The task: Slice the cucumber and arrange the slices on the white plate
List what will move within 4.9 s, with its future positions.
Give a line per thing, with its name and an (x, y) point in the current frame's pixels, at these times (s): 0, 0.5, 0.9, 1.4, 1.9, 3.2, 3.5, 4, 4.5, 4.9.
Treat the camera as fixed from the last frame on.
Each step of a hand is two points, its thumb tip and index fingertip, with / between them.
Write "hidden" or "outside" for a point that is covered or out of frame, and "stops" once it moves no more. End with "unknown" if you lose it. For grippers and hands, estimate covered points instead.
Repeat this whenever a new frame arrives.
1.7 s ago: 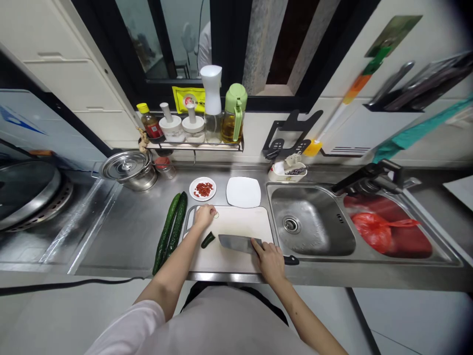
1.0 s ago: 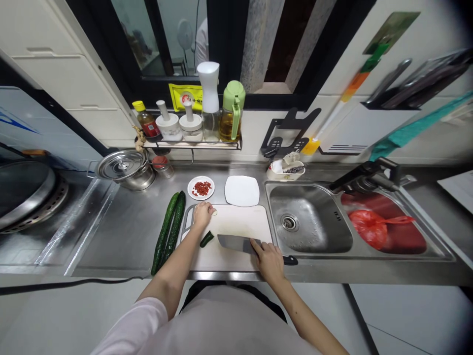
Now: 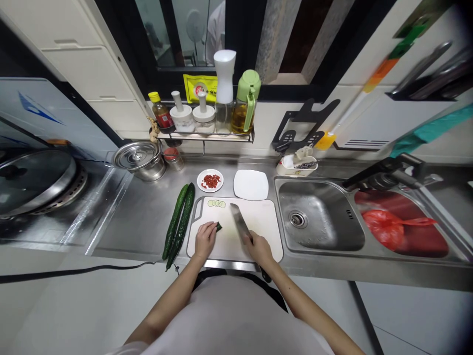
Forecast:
kitchen knife with black handle: (242, 227) (227, 230) (226, 230) (224, 231) (223, 229) (221, 227) (221, 227) (222, 225) (234, 223) (240, 226)
left hand: (215, 228)/(218, 223) (214, 229)/(220, 224) (215, 229)/(219, 224) (215, 229)/(219, 224) (215, 229)/(219, 225) (214, 229)/(219, 225) (214, 229)/(219, 225) (214, 228)/(220, 224) (213, 225)/(216, 220) (215, 215)/(216, 209)
right hand: (246, 234)/(246, 238) (234, 239)/(235, 241) (233, 239)/(233, 240) (233, 242)/(232, 241) (233, 243)/(230, 241) (231, 239)/(228, 239) (230, 238)/(228, 238) (230, 235)/(228, 235) (241, 229)/(239, 227) (254, 232)/(246, 220)

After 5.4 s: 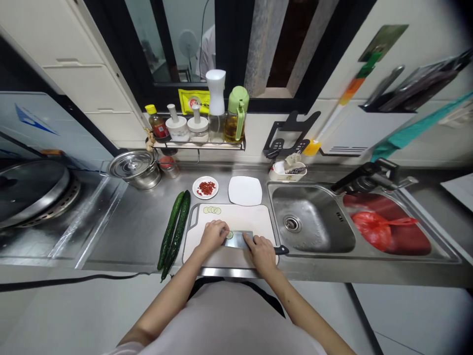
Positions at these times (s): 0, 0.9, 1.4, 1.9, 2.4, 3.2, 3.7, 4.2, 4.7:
kitchen knife with black handle: (242, 241) (244, 237) (245, 237) (246, 233) (241, 229) (222, 238) (220, 238) stops
thin cucumber slice: (229, 235) (223, 211) stops
left hand: (227, 231)/(228, 231) (220, 209)/(222, 210) (220, 207)/(221, 208) (204, 205)/(206, 203) (210, 237)/(214, 231) stops
right hand: (251, 244)/(244, 233) (259, 246)/(251, 233) (259, 247)/(253, 233) (258, 242)/(254, 233) (245, 237)/(245, 238) (229, 248)/(229, 247) stops

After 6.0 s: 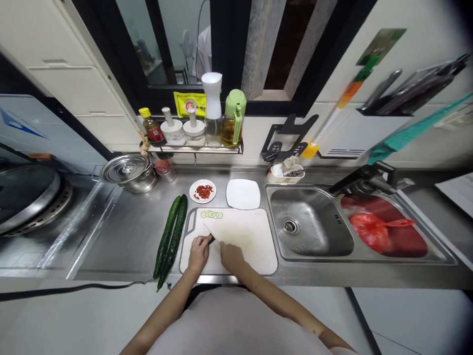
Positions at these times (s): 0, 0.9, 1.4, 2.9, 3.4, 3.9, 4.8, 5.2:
kitchen knife with black handle: (214, 237) (231, 239) (239, 241) (249, 247) (248, 248) (244, 247) (239, 246) (238, 239)
thin cucumber slice: hidden (223, 231) (226, 234) (224, 215) stops
left hand: (207, 242)/(213, 236) (199, 235)/(202, 230) (223, 233)/(225, 230) (220, 214)/(221, 214) (220, 214)/(220, 213) (199, 219)/(200, 217) (208, 241)/(212, 235) (210, 243)/(212, 236)
right hand: (225, 249)/(222, 249) (244, 246)/(239, 238) (251, 246)/(243, 234) (262, 258)/(258, 244) (262, 260)/(258, 244) (258, 258)/(253, 243) (253, 256)/(249, 245) (247, 251)/(245, 248)

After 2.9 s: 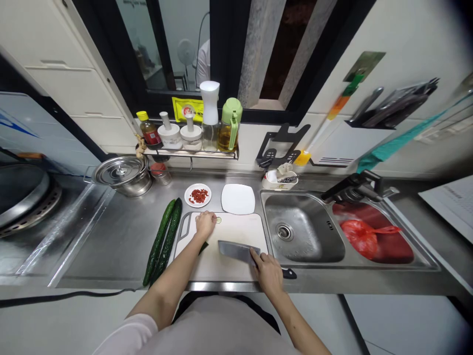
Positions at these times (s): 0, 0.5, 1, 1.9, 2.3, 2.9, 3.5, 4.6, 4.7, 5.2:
kitchen knife with black handle: (242, 252) (242, 254) (238, 252) (233, 252) (231, 244) (214, 248) (212, 249) stops
left hand: (215, 218)/(216, 219) (215, 218)/(215, 217) (193, 224)/(194, 221) (202, 246)/(205, 240) (203, 248)/(206, 241) stops
right hand: (256, 264)/(251, 249) (256, 265)/(251, 250) (252, 263)/(247, 248) (246, 262)/(243, 251) (241, 256)/(239, 254) (222, 258)/(222, 259) (221, 261)/(220, 260) stops

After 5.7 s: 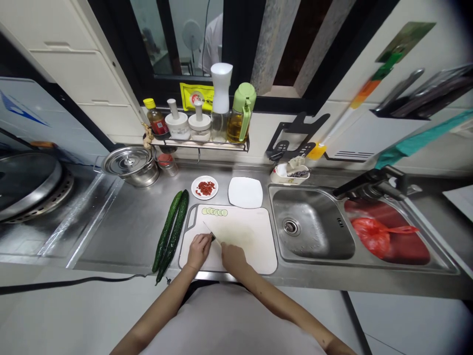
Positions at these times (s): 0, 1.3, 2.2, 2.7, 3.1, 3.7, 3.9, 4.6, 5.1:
kitchen knife with black handle: (217, 239) (219, 233) (239, 245) (241, 246) (244, 247) (243, 245) (242, 245) (238, 243) (235, 235)
thin cucumber slice: hidden hidden (226, 237) (228, 225) (230, 214) stops
left hand: (210, 239)/(214, 236) (209, 238)/(212, 235) (225, 236)/(226, 234) (226, 223)/(227, 224) (228, 212)/(229, 213) (227, 210)/(228, 210) (222, 207)/(224, 206) (206, 239)/(208, 239) (210, 242)/(213, 236)
right hand: (226, 250)/(224, 250) (231, 242)/(228, 241) (248, 249)/(241, 237) (256, 253)/(249, 240) (257, 256)/(253, 242) (255, 255)/(252, 241) (255, 255)/(251, 242) (250, 250)/(248, 241) (241, 247)/(240, 247)

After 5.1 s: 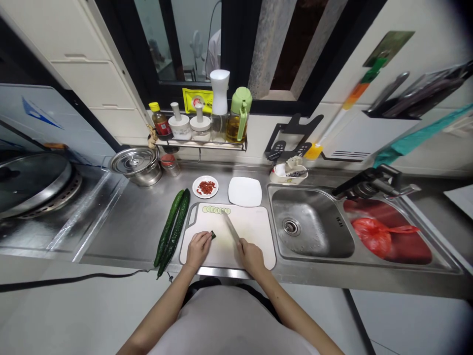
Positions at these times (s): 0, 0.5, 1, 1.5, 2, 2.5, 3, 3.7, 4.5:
kitchen knife with black handle: (234, 232) (221, 237) (220, 238) (218, 237) (217, 236) (219, 237) (217, 237) (216, 235) (234, 238)
left hand: (210, 238)/(213, 232) (209, 237)/(213, 232) (209, 237)/(214, 231) (209, 237)/(214, 231) (208, 236)/(213, 231) (208, 236)/(213, 232) (208, 236)/(213, 232) (208, 236)/(213, 232) (215, 226)/(217, 222)
right hand: (239, 242)/(239, 243) (228, 246)/(228, 248) (227, 248)/(227, 249) (226, 248)/(225, 248) (226, 249)/(225, 249) (227, 249)/(226, 249) (227, 248)/(225, 249) (225, 244)/(224, 246) (246, 242)/(240, 231)

